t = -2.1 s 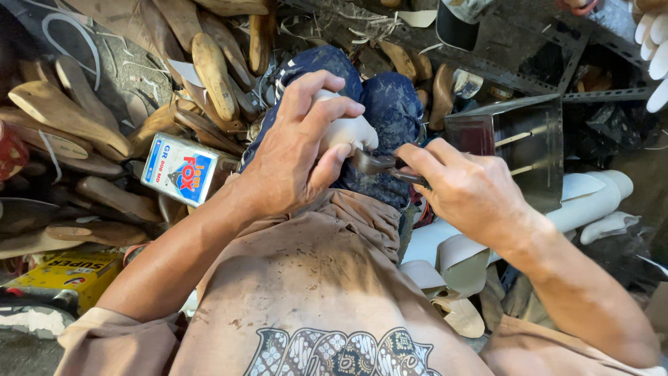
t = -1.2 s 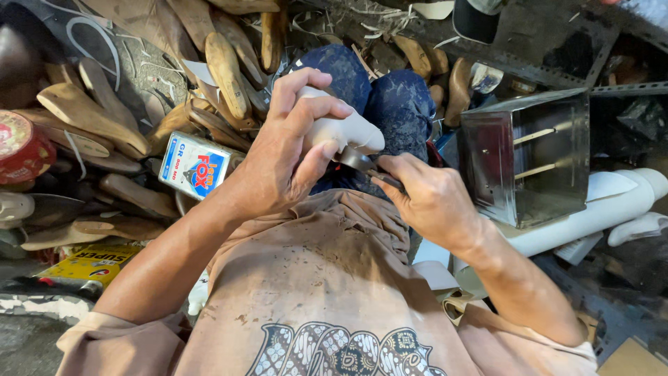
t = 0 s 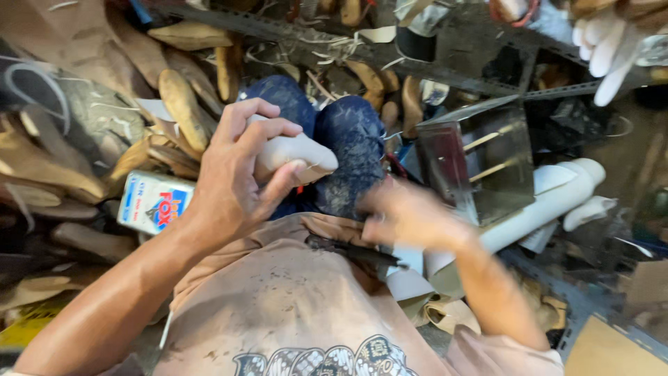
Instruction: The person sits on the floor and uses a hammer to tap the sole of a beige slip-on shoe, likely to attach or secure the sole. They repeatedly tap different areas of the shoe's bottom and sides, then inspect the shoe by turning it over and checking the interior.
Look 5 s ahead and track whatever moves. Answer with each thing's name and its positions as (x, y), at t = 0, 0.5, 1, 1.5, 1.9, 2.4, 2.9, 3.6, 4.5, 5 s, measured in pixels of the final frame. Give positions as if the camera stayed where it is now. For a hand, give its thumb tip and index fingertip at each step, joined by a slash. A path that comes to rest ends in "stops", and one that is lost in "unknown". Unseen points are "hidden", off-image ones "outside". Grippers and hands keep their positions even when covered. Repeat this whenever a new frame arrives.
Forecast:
beige slip-on shoe on a wooden last: (292, 157) (298, 132) (317, 137) (295, 142) (281, 142) (288, 140) (287, 145) (286, 148) (326, 154) (317, 150)
cobbler's hammer with wooden handle: (514, 8) outside (315, 186) (290, 164) (303, 141) (252, 156) (279, 145) (369, 123) (309, 188) (214, 169)
left hand: (303, 172)/(298, 137) (336, 156)/(293, 81) (347, 166)/(317, 91) (331, 167)/(288, 90) (318, 165)/(274, 84) (324, 165)/(282, 82) (322, 166)/(277, 85) (304, 167)/(268, 78) (323, 169)/(293, 131) (320, 162)/(287, 128)
right hand: (372, 228)/(376, 216) outside (386, 187)/(394, 160) (384, 176)/(384, 155) (376, 169)/(379, 150) (358, 169)/(368, 147) (371, 167)/(376, 159) (387, 165)/(383, 167) (385, 192)/(366, 192) (329, 165)/(332, 175)

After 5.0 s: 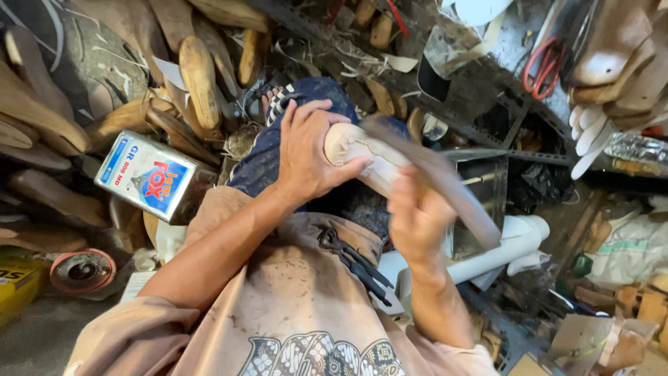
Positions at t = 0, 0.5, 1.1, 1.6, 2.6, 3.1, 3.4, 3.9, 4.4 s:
beige slip-on shoe on a wooden last: (367, 157) (365, 150) (402, 176) (370, 181) (347, 175) (341, 175) (337, 192) (336, 162) (347, 167)
cobbler's hammer with wooden handle: (430, 175) (389, 170) (504, 211) (487, 235) (479, 221) (466, 219) (462, 221) (460, 237) (469, 219)
left hand: (367, 168)/(344, 128) (362, 165)/(344, 128) (402, 214)/(416, 161) (397, 203)/(390, 132) (338, 176)/(385, 147) (356, 215)/(379, 142) (344, 228)/(370, 188) (343, 197)/(362, 154) (352, 210)/(370, 158)
right hand: (401, 177)/(395, 185) (368, 175)/(376, 170) (481, 220)/(482, 212) (465, 241)/(448, 244) (465, 234)/(455, 233) (454, 231)/(447, 229) (449, 236)/(440, 231) (442, 257)/(441, 251) (445, 225)/(432, 237)

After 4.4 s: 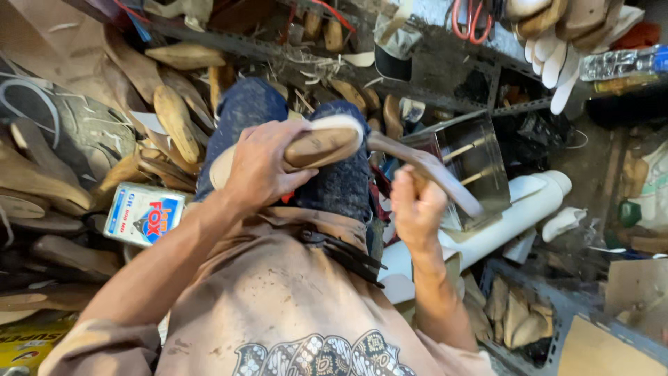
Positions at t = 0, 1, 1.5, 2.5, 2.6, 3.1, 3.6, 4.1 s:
beige slip-on shoe on a wooden last: (292, 149) (324, 147) (326, 144) stops
cobbler's hammer with wooden handle: (423, 167) (430, 170) (401, 123) (381, 179) (375, 187) (425, 176) (427, 143) (422, 122)
left hand: (312, 189)/(309, 135) (317, 188)/(301, 131) (322, 174)/(307, 136) (317, 152)/(302, 144) (316, 150)/(301, 145) (315, 150)/(293, 155) (317, 155)/(296, 142) (318, 157)/(299, 141)
right hand: (401, 179)/(394, 195) (416, 188)/(411, 182) (375, 150)/(371, 137) (364, 193)/(365, 194) (359, 200)/(362, 204) (400, 187)/(394, 184) (411, 154)/(410, 166) (407, 141)/(412, 147)

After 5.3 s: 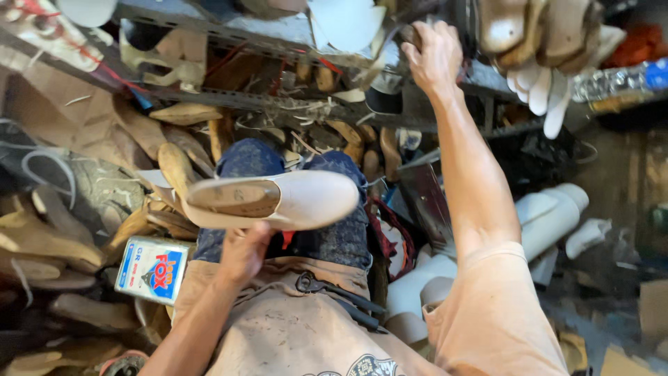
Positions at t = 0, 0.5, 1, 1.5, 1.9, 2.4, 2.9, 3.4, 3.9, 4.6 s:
beige slip-on shoe on a wooden last: (273, 201) (221, 219) (212, 241) (218, 241) (233, 232) (229, 239) (259, 263) (259, 239) (266, 237) (247, 234)
cobbler's hammer with wooden handle: (417, 33) (416, 61) (416, 61) (416, 61) (416, 61) (416, 61) (416, 61) (413, 27) (294, 186) (316, 173)
left hand: (268, 231)/(274, 216) (166, 199)/(230, 180) (145, 223)/(222, 204) (165, 216)/(233, 203) (186, 213)/(231, 193) (176, 214)/(234, 205) (235, 313)/(279, 267) (249, 277)/(288, 248) (261, 275)/(283, 252) (229, 270)/(273, 248)
right hand: (400, 48)/(409, 33) (341, 200)/(339, 182) (310, 269)/(304, 245) (257, 292)/(249, 248) (253, 296)/(252, 252) (270, 270)/(262, 254) (315, 154)/(304, 131) (421, 41)/(421, 23) (280, 203)/(291, 192) (287, 202)/(292, 189)

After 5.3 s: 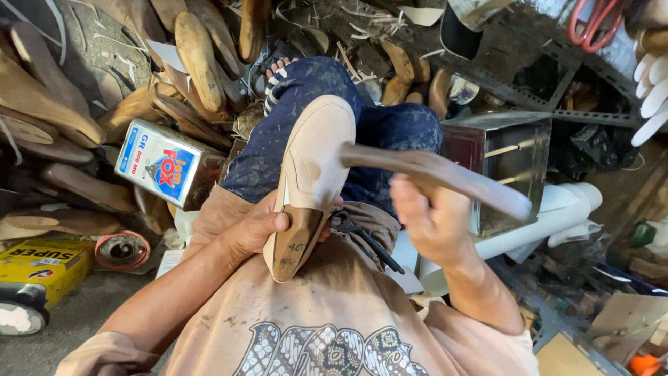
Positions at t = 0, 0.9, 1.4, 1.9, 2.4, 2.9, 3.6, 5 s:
beige slip-on shoe on a wooden last: (310, 186) (302, 178) (272, 155) (280, 156) (274, 157) (259, 152) (276, 194) (292, 150)
cobbler's hammer with wooden handle: (431, 173) (592, 57) outside (575, 2) stops
left hand: (286, 228)/(328, 212) (278, 244)/(298, 186) (216, 129)/(290, 105) (186, 139)/(306, 116) (182, 138)/(301, 119) (164, 137)/(284, 112) (180, 157)/(311, 143) (254, 148)/(333, 133)
right hand: (396, 186)/(392, 210) (577, 71)/(575, 43) (548, 13)/outside (406, 124)/(411, 114) (407, 120)/(408, 114) stops

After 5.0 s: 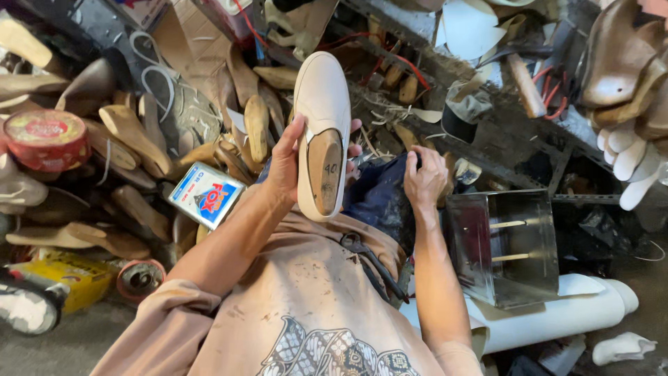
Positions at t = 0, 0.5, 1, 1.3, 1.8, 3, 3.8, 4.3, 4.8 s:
beige slip-on shoe on a wooden last: (322, 136) (324, 151) (327, 155) (328, 160) (267, 124) (303, 97) (300, 87) (334, 81) (336, 84)
metal pincers with dark handles: (373, 262) (373, 262) (373, 262) (373, 262) (367, 258) (343, 201) (502, 31) (379, 160) (365, 143)
left hand: (298, 127)/(350, 130) (288, 129)/(351, 129) (287, 136)/(346, 131) (286, 138)/(350, 136) (276, 136)/(271, 126) (319, 107)/(302, 65) (274, 67)/(293, 51) (313, 44)/(357, 50) (325, 41)/(363, 47)
right hand: (413, 159)/(413, 156) (413, 160)/(412, 156) (413, 160)/(412, 156) (413, 161)/(413, 156) (374, 271)/(384, 274) (344, 201)/(329, 196) (507, 37)/(498, 29) (379, 165)/(368, 164) (366, 167)/(367, 162)

